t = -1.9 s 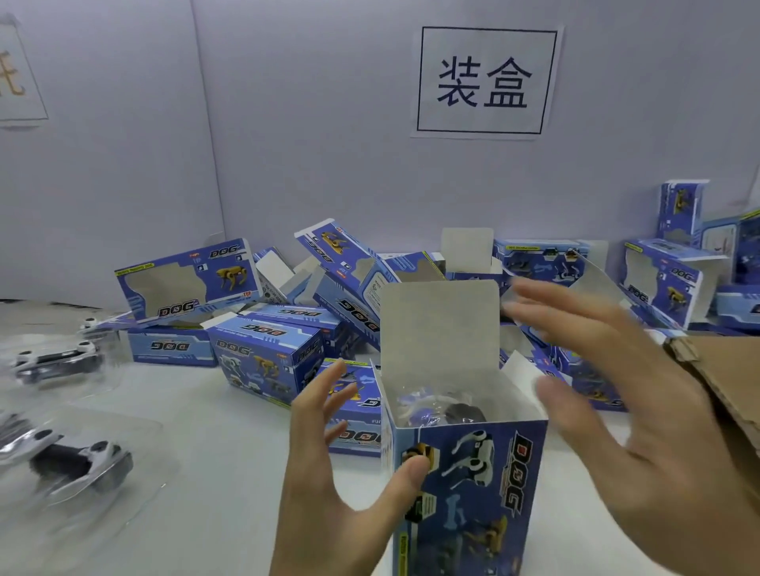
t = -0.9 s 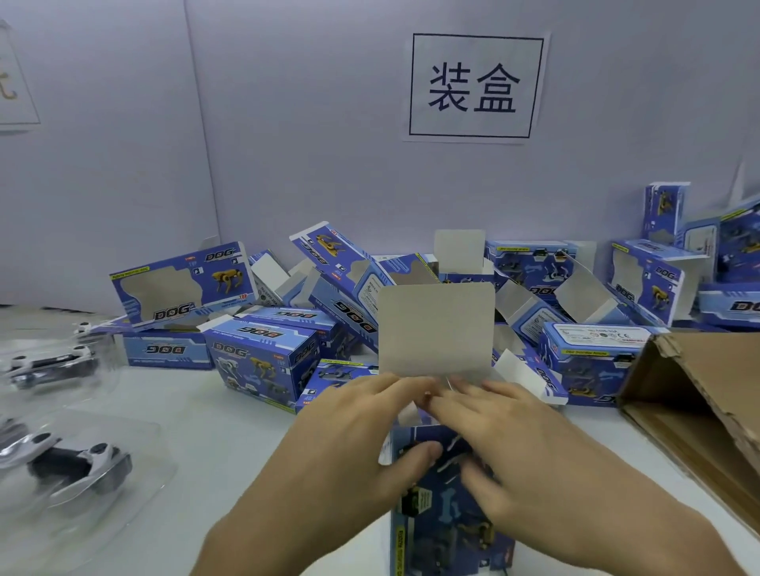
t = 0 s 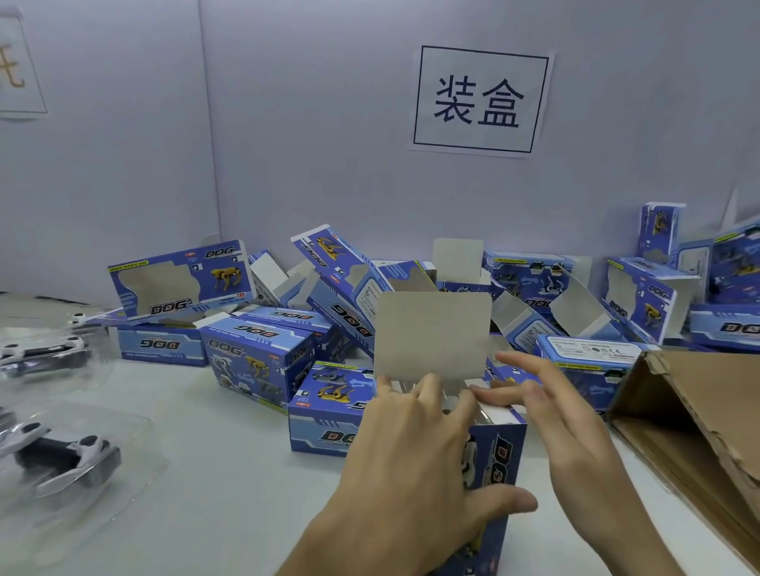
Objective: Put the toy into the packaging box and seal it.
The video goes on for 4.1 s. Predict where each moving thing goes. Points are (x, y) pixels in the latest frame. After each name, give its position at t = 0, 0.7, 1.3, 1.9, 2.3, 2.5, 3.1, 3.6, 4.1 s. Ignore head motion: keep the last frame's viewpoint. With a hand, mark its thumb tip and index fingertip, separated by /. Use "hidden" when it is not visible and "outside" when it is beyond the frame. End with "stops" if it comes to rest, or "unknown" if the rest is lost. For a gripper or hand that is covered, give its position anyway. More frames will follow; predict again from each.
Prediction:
blue DOG toy box: (477, 487) (481, 477) (449, 501) (453, 509) (452, 516) (463, 485) stops
left hand: (541, 488)/(473, 384) (533, 487)/(473, 400) (504, 455)/(473, 381) (520, 484)/(477, 392) (521, 493)/(477, 400) (516, 491)/(474, 394) (518, 507)/(478, 390) (513, 517)/(479, 387) (501, 511)/(468, 405)
right hand: (527, 374)/(493, 351) (507, 265)/(471, 275) (365, 252)/(390, 303) (369, 246)/(421, 288) (370, 286)/(424, 323) (362, 280)/(413, 308) (416, 294)/(419, 326) (410, 305)/(413, 329) (451, 395)/(404, 369)

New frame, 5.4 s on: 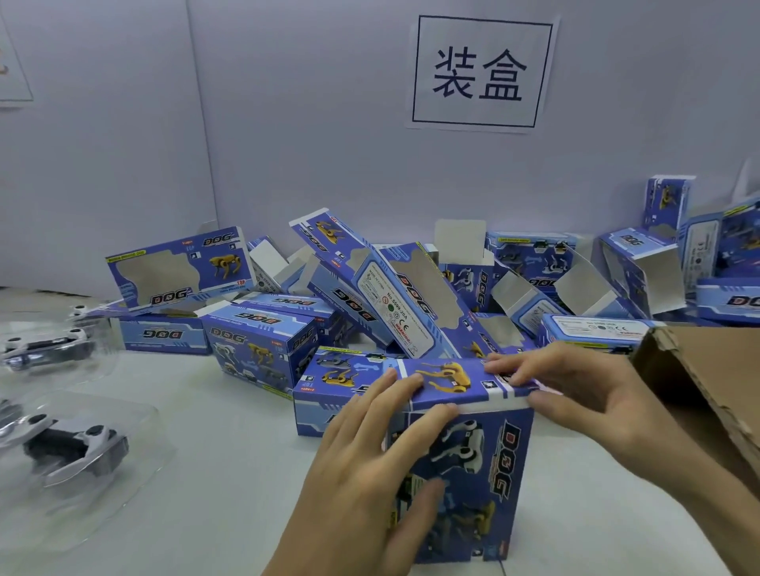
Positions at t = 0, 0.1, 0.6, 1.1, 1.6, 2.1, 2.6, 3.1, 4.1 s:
blue DOG toy box: (463, 475) (462, 474) (453, 479) (439, 475) (437, 471) (438, 468) (447, 419) (542, 418) hidden
left hand: (442, 483)/(456, 402) (439, 466)/(457, 404) (445, 420)/(483, 402) (400, 405)/(413, 385) (391, 395)/(400, 386) (397, 401)/(400, 387) (413, 479)/(403, 368) (459, 524)/(461, 398) (453, 529)/(458, 485)
right hand: (528, 396)/(514, 388) (531, 403)/(512, 390) (502, 416)/(489, 401) (500, 421)/(492, 405) (497, 423)/(483, 398) (493, 415)/(469, 396) (562, 373)/(528, 389) (610, 466)/(570, 446) (561, 337)/(581, 324)

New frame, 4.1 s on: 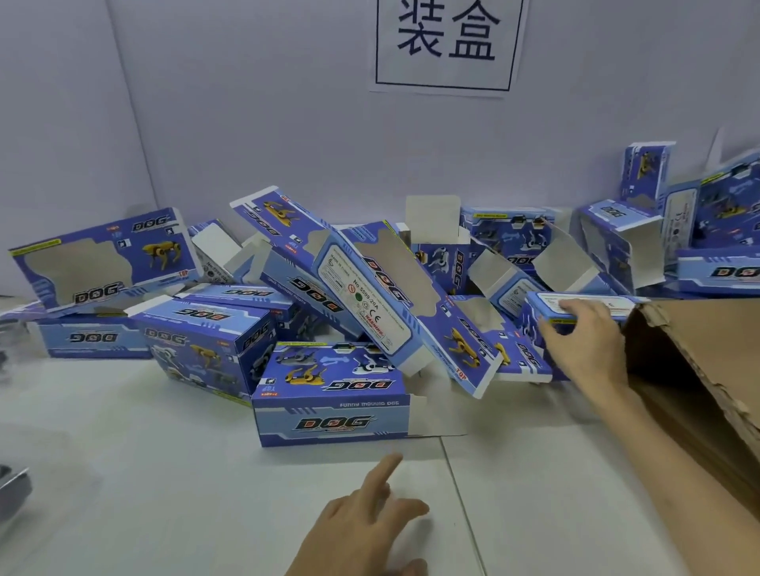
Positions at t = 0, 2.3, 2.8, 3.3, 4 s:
blue DOG toy box: (576, 327) hidden hidden (372, 445) (509, 336)
robot dog toy in clear plastic tray: (9, 493) (9, 493) (9, 493) (9, 493) (255, 500)

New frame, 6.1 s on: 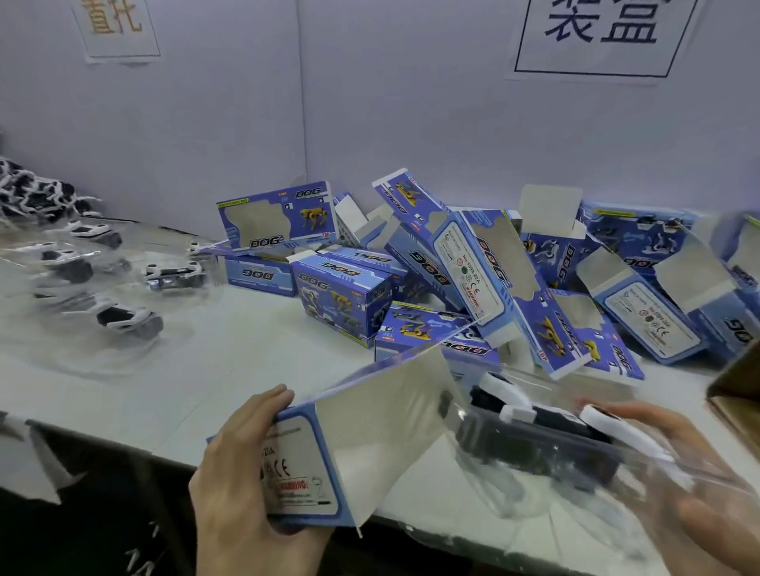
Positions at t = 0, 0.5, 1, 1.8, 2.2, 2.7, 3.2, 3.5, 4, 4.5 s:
blue DOG toy box: hidden hidden (381, 400) (475, 428) (471, 436) (476, 440) (495, 436) (517, 436) (522, 436) (523, 431)
robot dog toy in clear plastic tray: hidden hidden (392, 389) (463, 360) (447, 359) hidden hidden hidden hidden hidden

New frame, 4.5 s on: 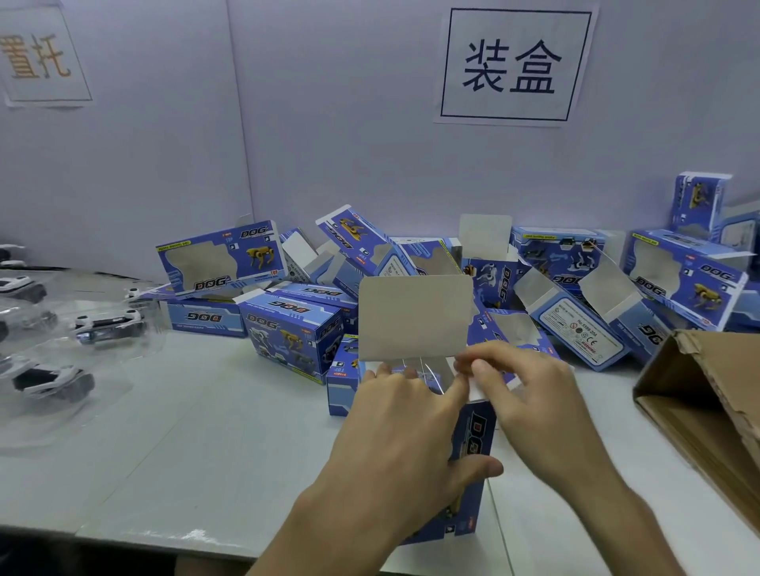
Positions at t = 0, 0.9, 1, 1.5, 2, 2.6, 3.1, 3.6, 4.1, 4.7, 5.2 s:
blue DOG toy box: (461, 457) (458, 456) (459, 455) (460, 457) (460, 454) (461, 456) (450, 451) (440, 449) (431, 444) (446, 445) (431, 453)
left hand: (515, 457)/(479, 347) (506, 464)/(466, 355) (506, 465)/(470, 353) (502, 467)/(471, 351) (498, 468)/(467, 350) (483, 445)/(466, 353) (454, 451)/(454, 392) (440, 473)/(441, 403) (430, 474)/(444, 447) (456, 457)/(459, 391) (414, 405)/(422, 379)
right hand: (474, 355)/(451, 359) (355, 228)/(388, 281) (357, 227)/(392, 279) (356, 249)/(405, 297) (348, 268)/(407, 298) (398, 282)/(406, 310) (431, 365)/(403, 355) (438, 378)/(407, 360) (433, 386)/(400, 371) (465, 388)/(458, 376) (462, 418)/(455, 389)

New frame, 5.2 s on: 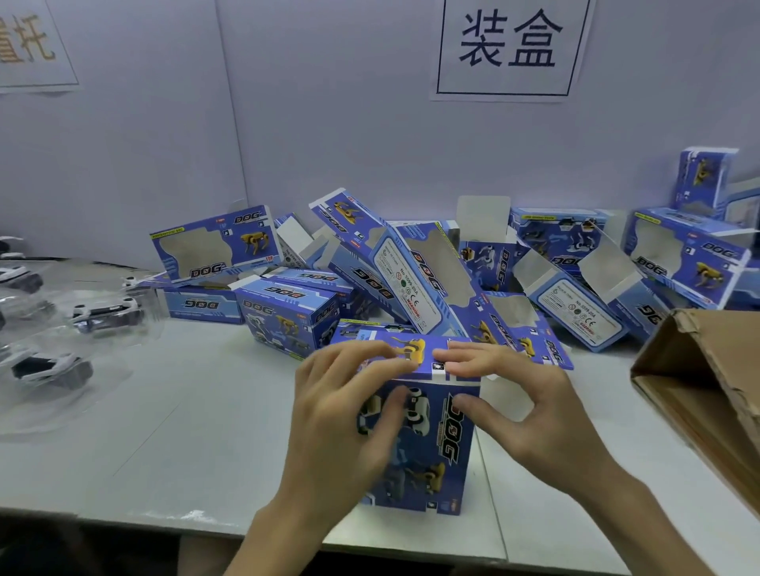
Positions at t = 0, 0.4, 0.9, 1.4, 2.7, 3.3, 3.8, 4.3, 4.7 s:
blue DOG toy box: (422, 433) (412, 432) (410, 432) (407, 422) (705, 310) hidden hidden hidden hidden
blue DOG toy box: (427, 280) (427, 280) (427, 280) (427, 280) (427, 280) (428, 299) (386, 306) (336, 314) (320, 289)
left hand: (404, 386)/(412, 360) (381, 380)/(386, 351) (380, 372)/(383, 357) (383, 378)/(358, 315) (456, 467)/(475, 392) (448, 473)/(462, 435) unknown
right hand: (454, 399)/(447, 369) (456, 394)/(445, 372) (455, 386)/(450, 376) (454, 389)/(451, 372) (756, 371)/(705, 344) (574, 374)/(539, 372) unknown

